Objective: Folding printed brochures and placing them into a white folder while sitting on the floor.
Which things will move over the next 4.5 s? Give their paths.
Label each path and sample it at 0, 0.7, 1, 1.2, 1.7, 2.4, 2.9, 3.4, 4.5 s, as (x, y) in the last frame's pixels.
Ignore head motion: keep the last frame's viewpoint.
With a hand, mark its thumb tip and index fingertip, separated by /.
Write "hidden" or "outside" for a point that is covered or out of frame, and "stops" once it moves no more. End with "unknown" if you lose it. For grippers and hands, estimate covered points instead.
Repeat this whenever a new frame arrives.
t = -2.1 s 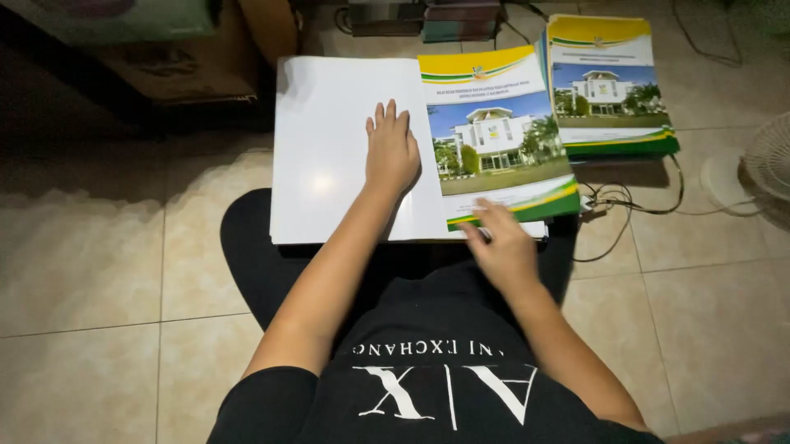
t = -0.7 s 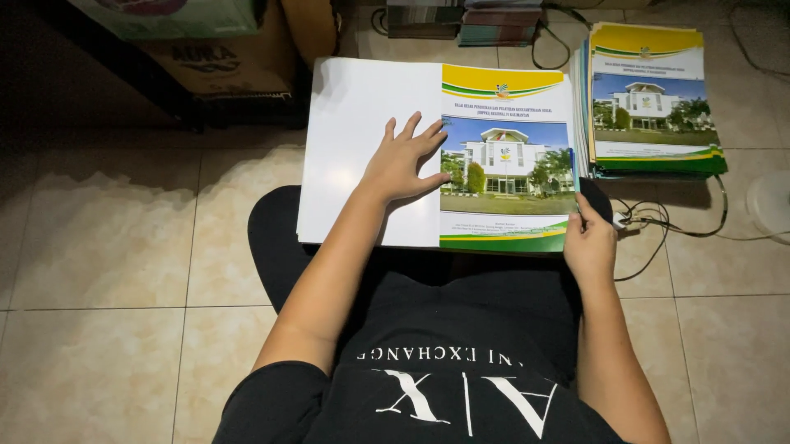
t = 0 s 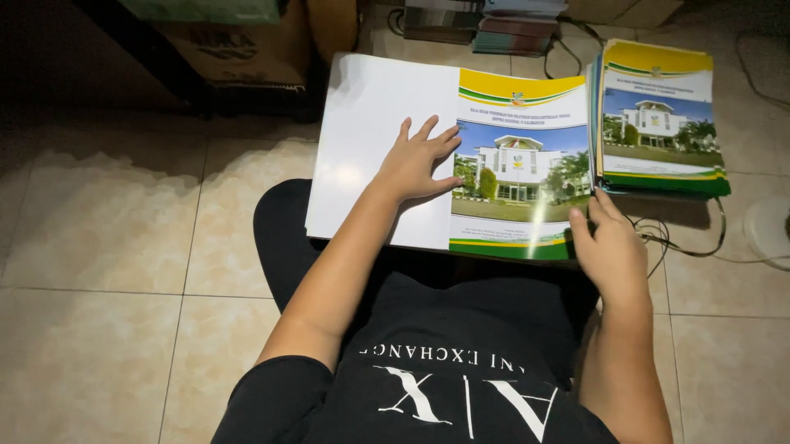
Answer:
yellow and green printed folder with white inside: (520, 164) (522, 139) (454, 161) (450, 159) (451, 154) stops
left hand: (464, 183)/(460, 140) (460, 170)/(462, 135) (401, 142)/(407, 109) (281, 105)/(307, 99) (443, 131)/(441, 108) (440, 125)/(441, 95) (446, 138)/(439, 113) (441, 119)/(430, 95) (436, 124)/(433, 100)
right hand: (574, 212)/(591, 206) (546, 190)/(540, 159) (463, 201)/(461, 168) (457, 200)/(452, 172) (453, 198)/(456, 165) (449, 172)/(453, 142) (451, 134)/(464, 104) (444, 123)/(452, 91) (441, 97)/(459, 68)

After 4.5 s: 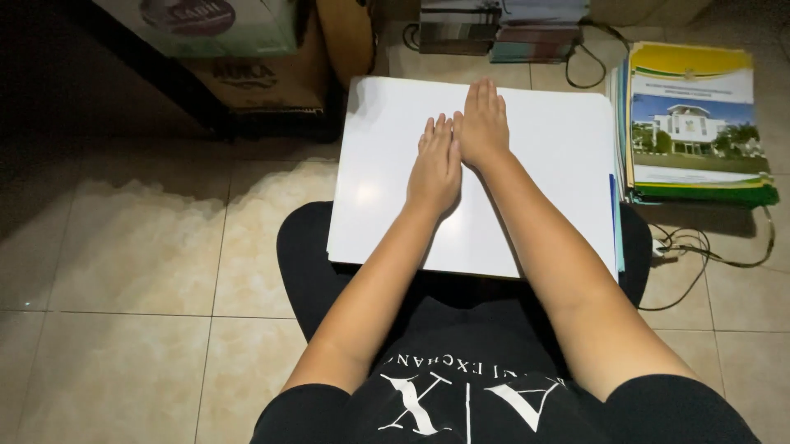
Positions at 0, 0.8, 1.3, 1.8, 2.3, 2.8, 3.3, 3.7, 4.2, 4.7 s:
left hand: (454, 145)/(451, 120) (451, 135)/(444, 117) (462, 161)/(459, 135) (480, 168)/(476, 136) (472, 162)/(468, 131) (446, 151)/(442, 120) (453, 146)/(444, 118) (441, 144)/(433, 116) stops
right hand: (459, 114)/(478, 84) (465, 114)/(480, 86) (525, 172)/(545, 147) (524, 164)/(543, 140) (521, 168)/(539, 144) (461, 197)/(472, 162) (465, 180)/(476, 146) (455, 160)/(469, 128) (457, 193)/(475, 158) (453, 126)/(470, 96)

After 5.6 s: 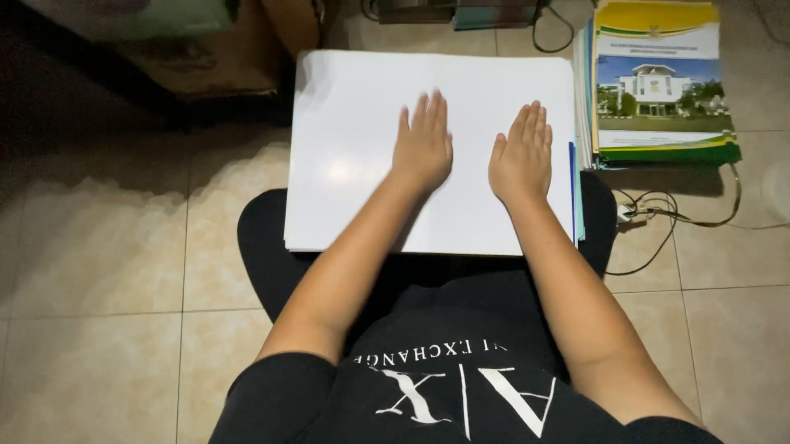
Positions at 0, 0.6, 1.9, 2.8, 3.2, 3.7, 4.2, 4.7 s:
left hand: (446, 134)/(441, 102) (435, 181)/(429, 146) (388, 153)/(360, 124) (328, 152)/(285, 138) (457, 110)/(443, 73) (433, 131)/(427, 99) (436, 131)/(426, 102) (440, 131)/(434, 110)
right hand: (503, 134)/(527, 111) (502, 131)/(524, 107) (551, 145)/(575, 142) (537, 123)/(577, 108) (543, 130)/(586, 110) (532, 119)/(572, 97) (593, 148)/(613, 139) (661, 113)/(666, 117)

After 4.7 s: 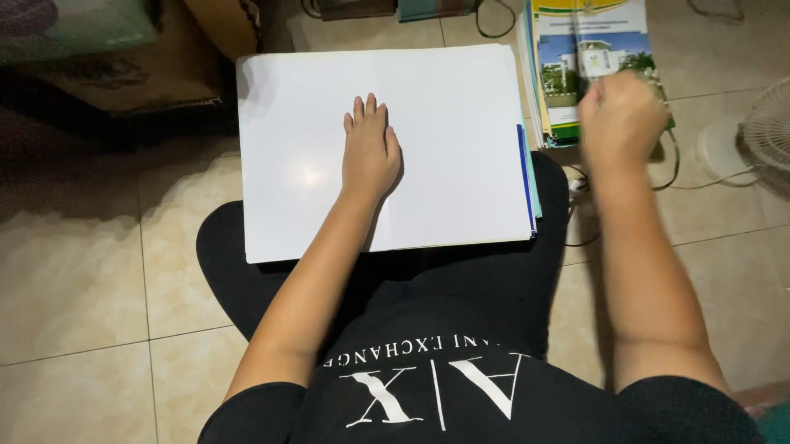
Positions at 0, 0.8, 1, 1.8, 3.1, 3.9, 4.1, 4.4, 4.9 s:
yellow and green printed folder with white inside: (595, 55) (469, 138) (464, 144) (457, 150) (383, 153) stops
left hand: (388, 128)/(381, 108) (384, 141)/(386, 118) (402, 159)/(394, 121) (409, 175)/(398, 126) (388, 131)/(377, 101) (363, 141)/(357, 105) (363, 140)/(360, 105) (361, 146)/(355, 106) (353, 134)/(349, 98)
right hand: (598, 90)/(602, 94) (543, 192)/(550, 164) (540, 198)/(545, 171) (527, 189)/(540, 174) (395, 190)/(400, 154) (393, 188)/(394, 149) (392, 167)/(389, 130) (380, 94)/(388, 56) (386, 173)/(386, 135)

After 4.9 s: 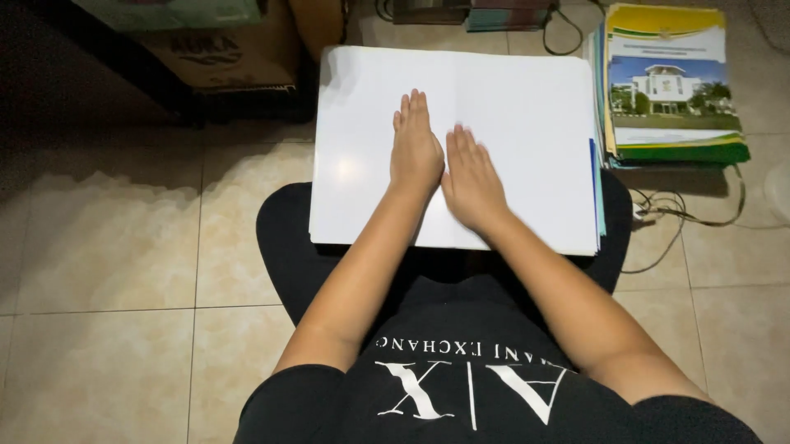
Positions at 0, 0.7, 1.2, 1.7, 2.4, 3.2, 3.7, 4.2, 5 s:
yellow and green printed folder with white inside: (673, 81) (673, 81) (673, 81) (673, 81) (673, 81) (673, 81) (673, 81) (672, 84) (569, 149)
left hand: (419, 131)/(420, 95) (419, 138)/(420, 99) (416, 137)/(413, 104) (474, 206)/(469, 169) (443, 148)/(445, 116) (430, 144)/(426, 106) (443, 140)/(436, 114) (444, 133)/(435, 107) (440, 138)/(440, 112)
right hand: (446, 172)/(451, 135) (445, 223)/(455, 182) (509, 102)/(531, 76) (524, 137)/(544, 113) (511, 139)/(533, 109) (441, 140)/(451, 106) (593, 161)/(596, 150) (623, 143)/(629, 147) (624, 195)/(650, 192)

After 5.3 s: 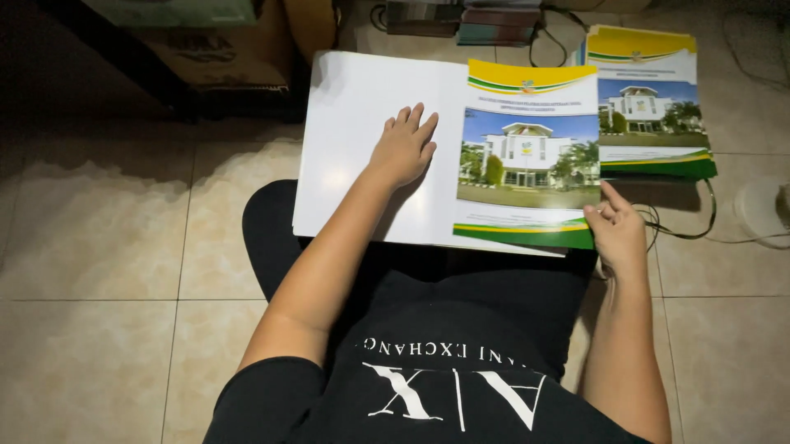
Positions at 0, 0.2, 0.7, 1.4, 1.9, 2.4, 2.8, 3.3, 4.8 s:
yellow and green printed folder with white inside: (528, 153) (508, 160) (505, 159) (505, 157) (517, 138) (441, 158) (434, 148) (441, 156) (441, 156)
left hand: (431, 145)/(433, 115) (443, 150)/(443, 121) (450, 159)/(447, 128) (450, 163)/(447, 126) (447, 155)/(447, 123) (337, 105)/(348, 72) (430, 130)/(429, 98) (423, 128)/(421, 100) (408, 137)/(414, 97)
right hand: (588, 212)/(603, 186) (571, 217)/(586, 187) (567, 220)/(581, 193) (564, 218)/(578, 187) (572, 170)/(536, 153) (440, 189)/(443, 155) (437, 184)/(439, 149) (432, 106)/(443, 73) (433, 103)/(449, 70)

